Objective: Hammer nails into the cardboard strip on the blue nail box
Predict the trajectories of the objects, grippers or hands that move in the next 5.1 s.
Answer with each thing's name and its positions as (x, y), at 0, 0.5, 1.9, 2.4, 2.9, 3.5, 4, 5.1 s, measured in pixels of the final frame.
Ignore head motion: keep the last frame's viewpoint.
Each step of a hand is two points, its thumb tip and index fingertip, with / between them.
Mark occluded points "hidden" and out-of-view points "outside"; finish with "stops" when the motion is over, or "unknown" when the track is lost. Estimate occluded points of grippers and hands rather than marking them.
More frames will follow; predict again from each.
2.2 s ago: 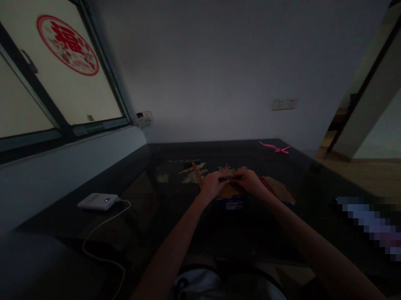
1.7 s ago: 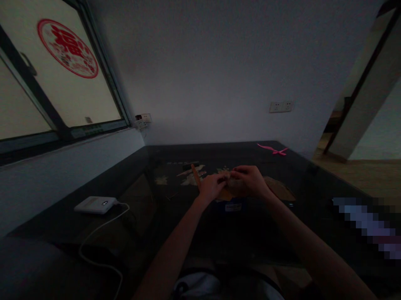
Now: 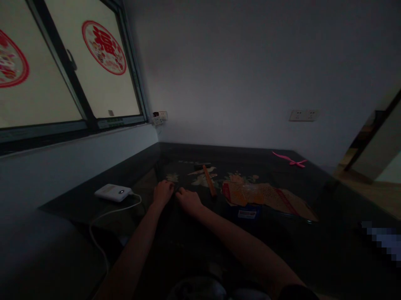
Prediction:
brown cardboard strip with red stripes: (266, 197) (266, 197) (248, 183) (201, 167) (198, 167) (193, 167) stops
blue nail box: (247, 212) (247, 212) (229, 199) (192, 177) (188, 178) (184, 176) stops
left hand: (173, 188)/(174, 186) (185, 191)/(183, 185) (182, 190)/(185, 187) (180, 190)/(182, 187) (181, 189)/(182, 185) (182, 187)/(183, 181) (182, 187)/(183, 183) (237, 202)/(237, 201)
right hand: (180, 199)/(178, 198) (250, 243)/(243, 243) (236, 198)/(233, 187) (191, 179)/(195, 167) (192, 178)/(197, 173) unknown

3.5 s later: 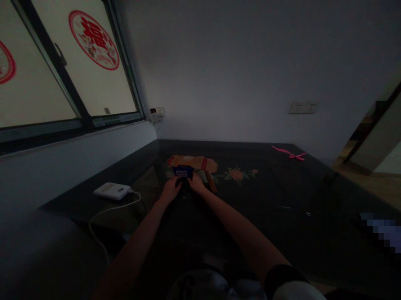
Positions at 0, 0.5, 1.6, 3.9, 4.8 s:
left hand: (181, 183)/(182, 178) (181, 184)/(182, 180) (237, 197)/(236, 195) (234, 200)/(233, 199) (230, 192)/(230, 194)

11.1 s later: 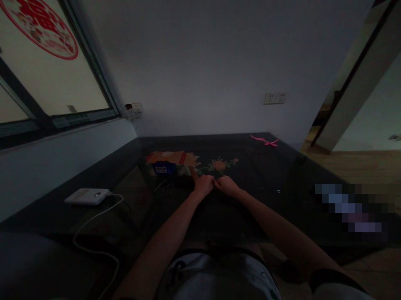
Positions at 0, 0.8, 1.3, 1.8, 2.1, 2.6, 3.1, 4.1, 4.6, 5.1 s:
brown cardboard strip with red stripes: (171, 157) (171, 157) (171, 157) (171, 157) (171, 157) (171, 157) (173, 157) (174, 159) (192, 161) (221, 172)
blue nail box: (164, 168) (164, 168) (164, 168) (164, 168) (164, 168) (164, 168) (167, 169) (169, 170) (186, 171) (211, 184)
wooden-handled hammer: (193, 172) (193, 172) (193, 172) (193, 172) (193, 172) (193, 172) (193, 172) (197, 169) (223, 170) (254, 187)
left hand: (211, 183)/(213, 184) (211, 183)/(213, 185) (210, 182)/(213, 185) (210, 181)/(212, 184) (210, 179)/(212, 183) (187, 153)/(183, 160) (164, 157)/(166, 153) (165, 159)/(165, 155) (181, 161)/(181, 156) (208, 172)/(208, 166)
right hand: (214, 182)/(219, 189) (213, 182)/(218, 189) (212, 181)/(218, 189) (212, 179)/(218, 189) (211, 177)/(218, 188) (208, 179)/(216, 191) (207, 184)/(215, 195) (198, 172)/(196, 168) (228, 180)/(224, 172) (254, 192)/(252, 188)

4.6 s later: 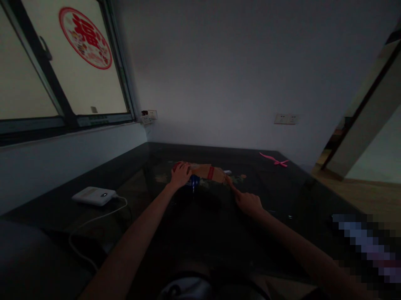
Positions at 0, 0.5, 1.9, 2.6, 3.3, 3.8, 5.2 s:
brown cardboard strip with red stripes: (200, 172) (230, 187) (242, 194) (237, 193) stops
blue nail box: (193, 182) (219, 198) (224, 209) stops
wooden-handled hammer: (231, 185) (264, 209) (265, 212) stops
left hand: (190, 171)/(190, 166) (217, 186)/(217, 179) (224, 204)/(222, 183) (203, 181)/(202, 168) (180, 204)/(183, 192) (182, 202)/(185, 192) (238, 244)/(254, 236)
right hand: (237, 197)/(232, 188) (265, 215)/(262, 209) (264, 216)/(264, 216) (268, 217)/(268, 220) (267, 217)/(267, 217) stops

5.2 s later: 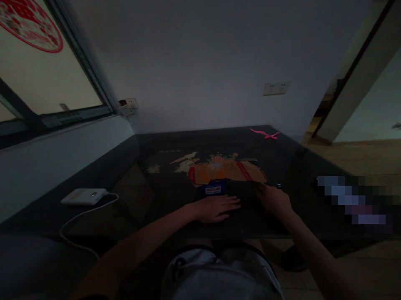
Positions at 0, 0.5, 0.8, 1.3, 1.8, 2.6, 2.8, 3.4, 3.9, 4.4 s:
thin metal nail: hidden hidden (213, 203) (213, 206) (210, 209) (202, 208) (200, 188) (192, 174) (197, 161) (200, 159)
left hand: (228, 218)/(242, 208) (220, 208)/(231, 205) (201, 210)/(207, 203) (206, 216)/(207, 213) (203, 217)/(202, 215) (193, 206)/(195, 204) (194, 193)/(192, 189) (188, 174)/(188, 172) (196, 160)/(195, 155) (198, 158)/(200, 156)
right hand: (256, 189)/(257, 187) (256, 189)/(257, 187) (256, 189)/(257, 187) (256, 189)/(258, 189) (256, 189)/(257, 188) (256, 189)/(257, 187) (256, 188)/(257, 187) (255, 188)/(257, 187) (255, 189)/(258, 188) (255, 191)/(260, 197)

